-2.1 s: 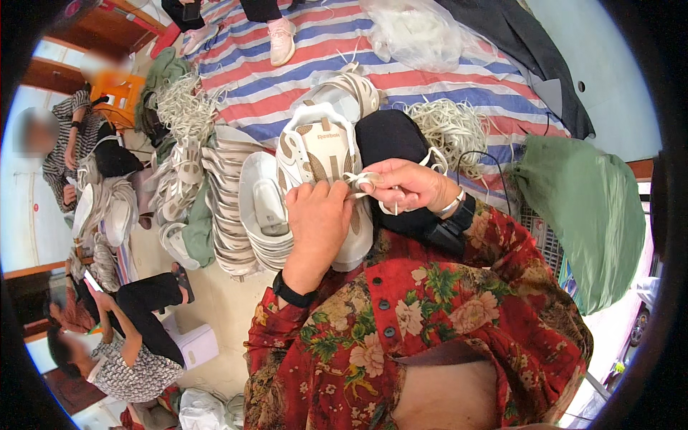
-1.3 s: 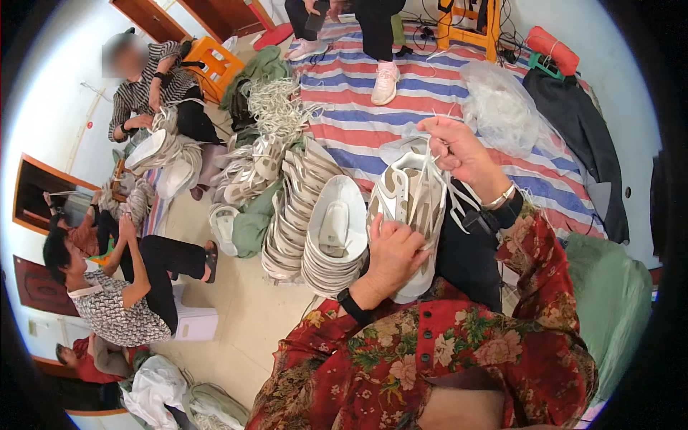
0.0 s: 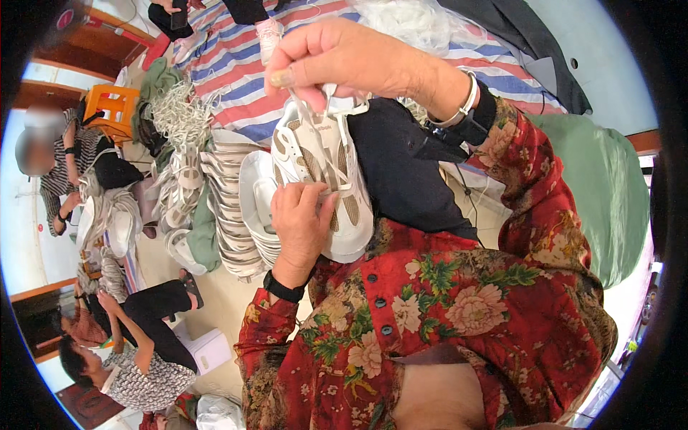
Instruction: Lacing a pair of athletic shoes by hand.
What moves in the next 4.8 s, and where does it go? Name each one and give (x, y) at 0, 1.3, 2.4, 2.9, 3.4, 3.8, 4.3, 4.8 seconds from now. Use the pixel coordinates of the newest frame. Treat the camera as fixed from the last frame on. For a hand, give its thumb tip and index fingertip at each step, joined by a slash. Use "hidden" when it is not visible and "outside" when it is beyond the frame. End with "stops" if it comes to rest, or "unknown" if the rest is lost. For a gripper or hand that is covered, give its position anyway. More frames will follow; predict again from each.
flat white shoelace: (323, 150) (320, 132) (306, 163) (337, 192) (345, 184) (331, 188) stops
left hand: (332, 197)/(320, 190) (316, 198)/(312, 191) (214, 186)/(222, 180) (194, 326)/(189, 326) (202, 229)/(203, 224) (288, 194)/(297, 215) (289, 208)/(296, 214) (302, 204)/(308, 210)
right hand: (280, 83)/(273, 93) (298, 2)/(289, 11) (418, 108)/(413, 103) (544, 128)/(547, 130) (453, 82)/(453, 85) (337, 119)/(344, 122) (352, 152)/(347, 143) (371, 171)/(369, 167)

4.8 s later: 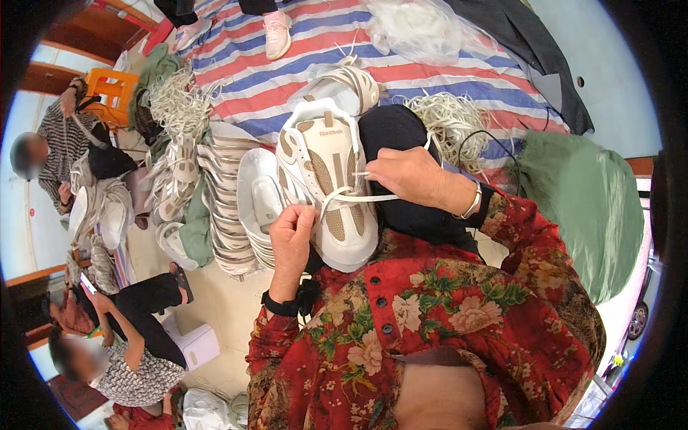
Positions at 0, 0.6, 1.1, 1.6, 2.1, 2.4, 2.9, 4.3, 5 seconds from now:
flat white shoelace: (339, 196) (339, 196) (337, 194) (339, 201) (348, 191) (349, 188) (358, 191) (342, 177) (339, 170)
left hand: (306, 208)/(312, 214) (306, 206)/(312, 212) (311, 195)/(308, 200) (318, 182)/(323, 168) (333, 172)/(326, 173) (353, 135)/(355, 139) (372, 171)/(363, 165) (159, 252)/(156, 249) (358, 207)/(373, 194)
right hand: (379, 179)/(377, 174) (370, 185)/(376, 182) (367, 184)/(370, 180) (375, 180)/(361, 170) (373, 179)/(361, 169) (385, 178)/(370, 169) (386, 175)/(378, 167) (555, 97)/(552, 93) (376, 144)/(376, 157)

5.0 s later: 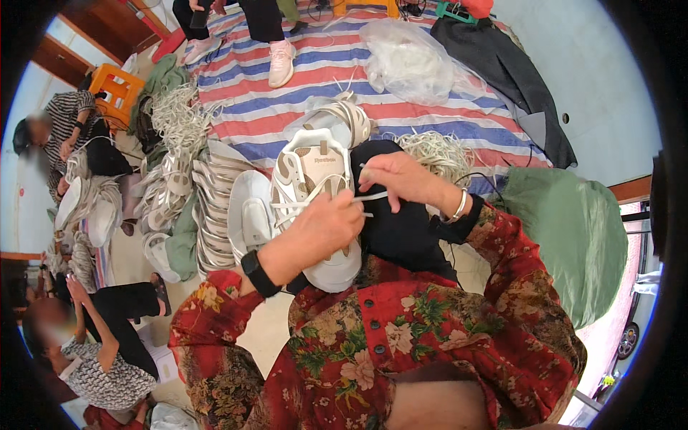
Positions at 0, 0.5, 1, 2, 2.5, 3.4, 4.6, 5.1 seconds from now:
flat white shoelace: (331, 195) (330, 205) (329, 209) (325, 209) (322, 213) (323, 213) (328, 212) (331, 209)
left hand: (346, 230)/(361, 219) (288, 211)/(299, 197) (299, 230)/(288, 209) (212, 189)/(216, 181) (164, 207)/(164, 198) (208, 225)/(208, 216) (297, 210)/(299, 219) (298, 201)/(295, 214)
right hand: (367, 173)/(366, 185) (404, 142)/(395, 149) (456, 138)/(446, 137) (358, 200)/(363, 195) (350, 199)/(344, 202) (442, 183)/(442, 188) (362, 197)/(364, 195) (361, 201)/(358, 197)

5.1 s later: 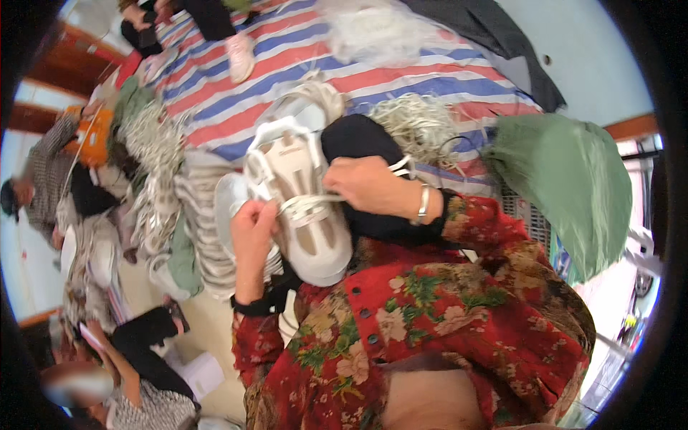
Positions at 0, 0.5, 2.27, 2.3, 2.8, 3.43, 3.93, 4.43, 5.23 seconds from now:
white and tan sneaker upper: (299, 200) (280, 208) (283, 192) (284, 192) (287, 194) (286, 204) stops
flat white shoelace: (305, 204) (293, 209) (311, 201) (312, 201) (295, 201) (326, 199) (285, 211) (284, 206) (290, 200)
left hand: (272, 205)/(272, 218) (259, 206)/(252, 204) (304, 189)/(300, 183) (305, 189)/(301, 184) (230, 179)/(225, 200) (314, 245)/(315, 242) (362, 209)/(352, 207) (311, 214)/(315, 198) (228, 200)/(233, 186)
right hand: (334, 190)/(330, 186) (307, 194)/(304, 190) (305, 189)/(299, 182) (305, 190)/(299, 183) (304, 198)/(297, 186) (346, 251)/(331, 245) (308, 208)/(309, 192) (321, 210)/(325, 204) (317, 184)/(319, 197)

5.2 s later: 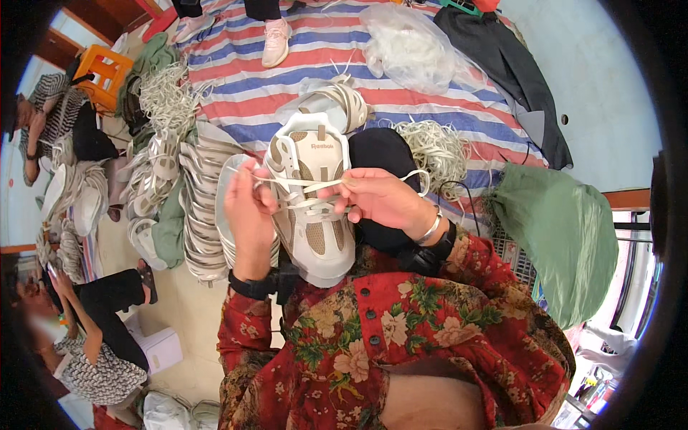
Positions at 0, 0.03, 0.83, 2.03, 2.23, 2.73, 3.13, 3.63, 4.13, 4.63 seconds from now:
left hand: (247, 174)/(255, 162) (238, 172)/(246, 162) (239, 198)/(238, 192) (277, 194)/(276, 196) (270, 178)/(272, 179) (197, 162)/(201, 163) (177, 183)/(180, 181) (216, 192)/(219, 190) (199, 193)/(202, 192) (187, 188)/(191, 183)
right hand: (348, 183)/(345, 196) (353, 181)/(349, 195) (447, 131)/(432, 119) (363, 223)/(360, 212) (366, 198)/(365, 192) (351, 213)/(341, 205) (358, 190)/(359, 179) (348, 205)/(346, 196) (351, 204)/(357, 198) (351, 194)/(352, 181)

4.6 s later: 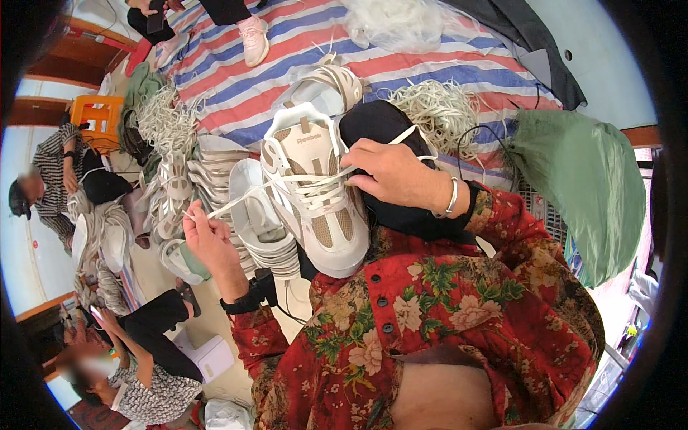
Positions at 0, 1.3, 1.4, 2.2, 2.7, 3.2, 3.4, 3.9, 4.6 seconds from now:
left hand: (195, 209)/(198, 203) (233, 207)/(238, 203) (219, 210)/(224, 206) (179, 217)/(182, 211) (207, 213)/(211, 208) (216, 208)/(222, 198) (243, 200)/(245, 190) (280, 191)/(287, 190) (280, 190)/(291, 200)
right hand: (352, 179)/(350, 165) (339, 175)/(340, 171) (343, 180)/(346, 176) (361, 183)/(367, 175) (441, 167)/(440, 176) (547, 111)/(541, 104) (550, 123)/(546, 118) (499, 108)/(495, 94) (355, 166)/(361, 164)

